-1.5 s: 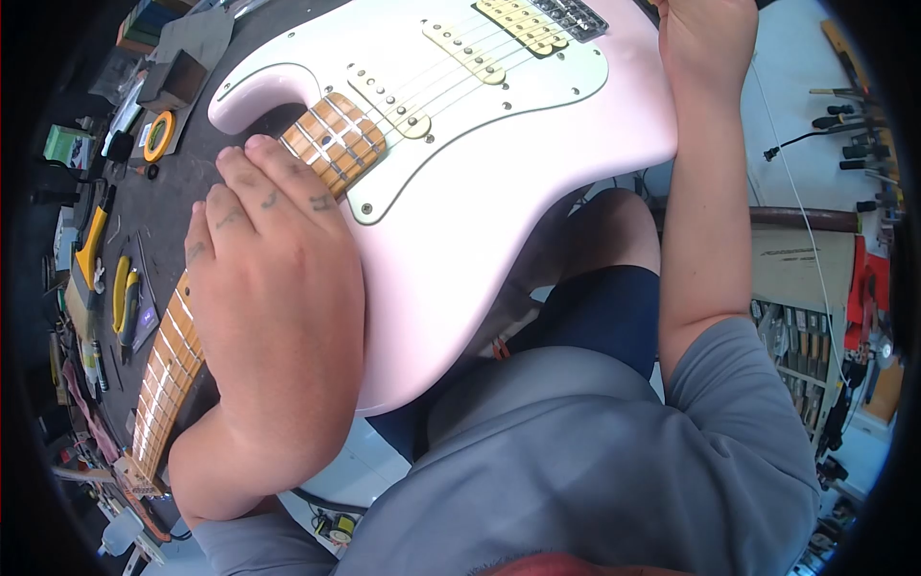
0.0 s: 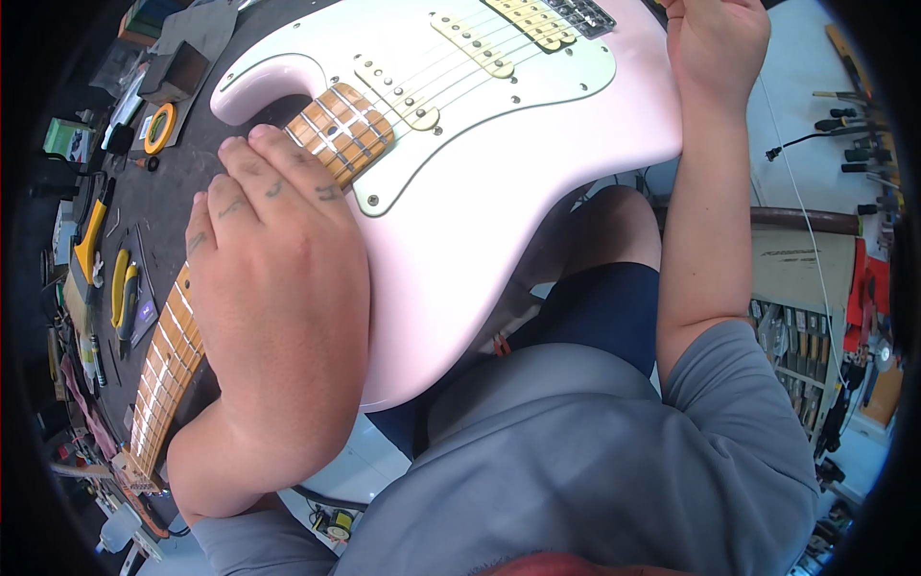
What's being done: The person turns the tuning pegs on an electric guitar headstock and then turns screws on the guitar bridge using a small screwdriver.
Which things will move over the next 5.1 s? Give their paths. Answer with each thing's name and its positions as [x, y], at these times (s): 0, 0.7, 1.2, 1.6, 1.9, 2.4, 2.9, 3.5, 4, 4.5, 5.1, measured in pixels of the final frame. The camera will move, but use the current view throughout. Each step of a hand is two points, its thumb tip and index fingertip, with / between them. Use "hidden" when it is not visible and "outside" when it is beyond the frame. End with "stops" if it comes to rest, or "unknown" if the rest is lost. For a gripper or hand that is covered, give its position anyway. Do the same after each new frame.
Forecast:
left hand: [276, 187]/[253, 132] [276, 188]/[252, 133] [274, 191]/[253, 133] [280, 202]/[255, 129] [282, 208]/[258, 127] outside [578, 3]/outside outside outside [584, 5]/outside [587, 1]/outside

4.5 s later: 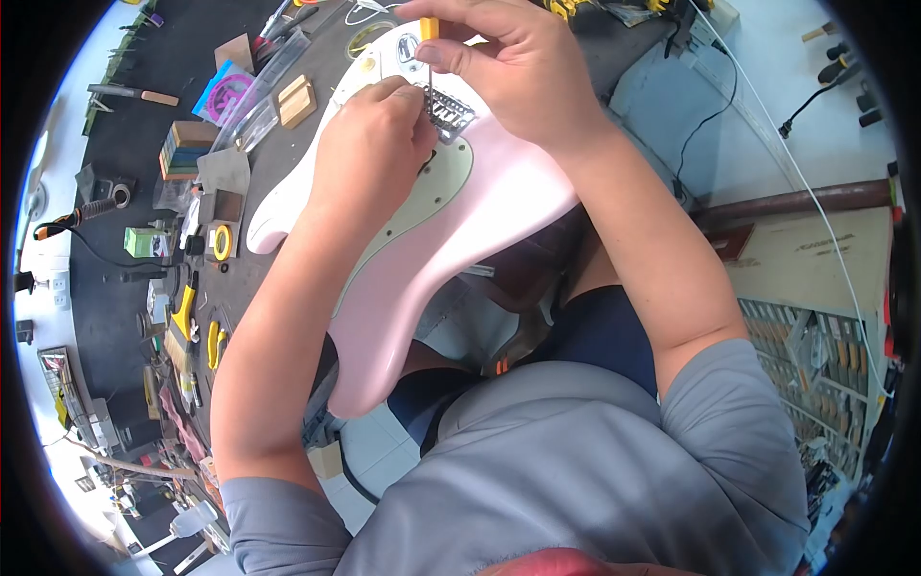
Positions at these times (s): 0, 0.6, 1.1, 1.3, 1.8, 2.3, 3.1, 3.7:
small yellow-handled screwdriver: [430, 52] [431, 50] [420, 51] [414, 41] [422, 57] [427, 56] stops
left hand: [423, 123]/[413, 118] [422, 120]/[414, 118] [423, 121]/[418, 113] [399, 126]/[395, 101] [281, 354]/[243, 323] [289, 358]/[249, 343] [280, 332]/[255, 297] [287, 318]/[264, 291]
right hand: [428, 48]/[405, 8] [428, 44]/[413, 15] [409, 40]/[427, 22] [408, 48]/[427, 35] [403, 46]/[416, 51] [409, 46]/[419, 46] [410, 48]/[414, 47] [420, 43]/[421, 43]

